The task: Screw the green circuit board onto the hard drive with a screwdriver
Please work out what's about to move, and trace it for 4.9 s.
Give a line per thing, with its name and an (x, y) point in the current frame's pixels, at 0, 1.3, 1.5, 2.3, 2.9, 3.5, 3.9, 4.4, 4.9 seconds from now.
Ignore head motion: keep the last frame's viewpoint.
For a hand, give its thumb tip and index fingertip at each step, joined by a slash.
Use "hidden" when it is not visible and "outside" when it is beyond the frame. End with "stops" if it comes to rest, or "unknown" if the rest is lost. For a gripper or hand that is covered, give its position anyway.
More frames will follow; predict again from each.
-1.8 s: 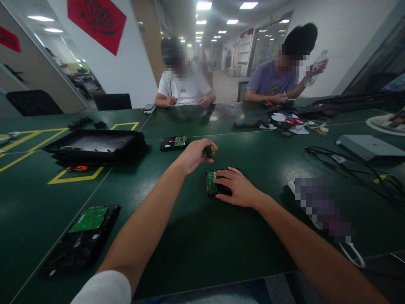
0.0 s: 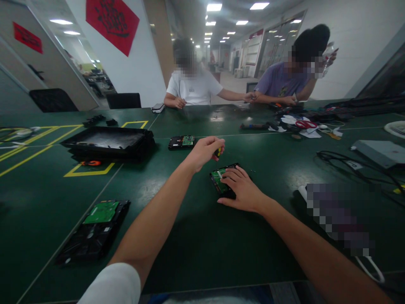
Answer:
black and yellow screwdriver: (218, 153) (221, 157) (222, 157) (229, 157) (234, 158) (242, 159) (244, 157) stops
hard drive with green circuit board: (225, 180) (225, 171) stops
left hand: (226, 140)/(224, 148) (230, 149)/(227, 151) (231, 150)/(228, 152) (231, 156)/(233, 157) (225, 162)/(222, 163) (223, 192)/(231, 172) (229, 188)/(231, 170) stops
right hand: (220, 200)/(220, 182) (236, 184)/(229, 175) (230, 180)/(229, 170) (223, 164)/(224, 159) (231, 167)/(233, 145) (236, 168)/(242, 146) (241, 163)/(245, 146) (241, 162)/(248, 146) (242, 162)/(248, 146)

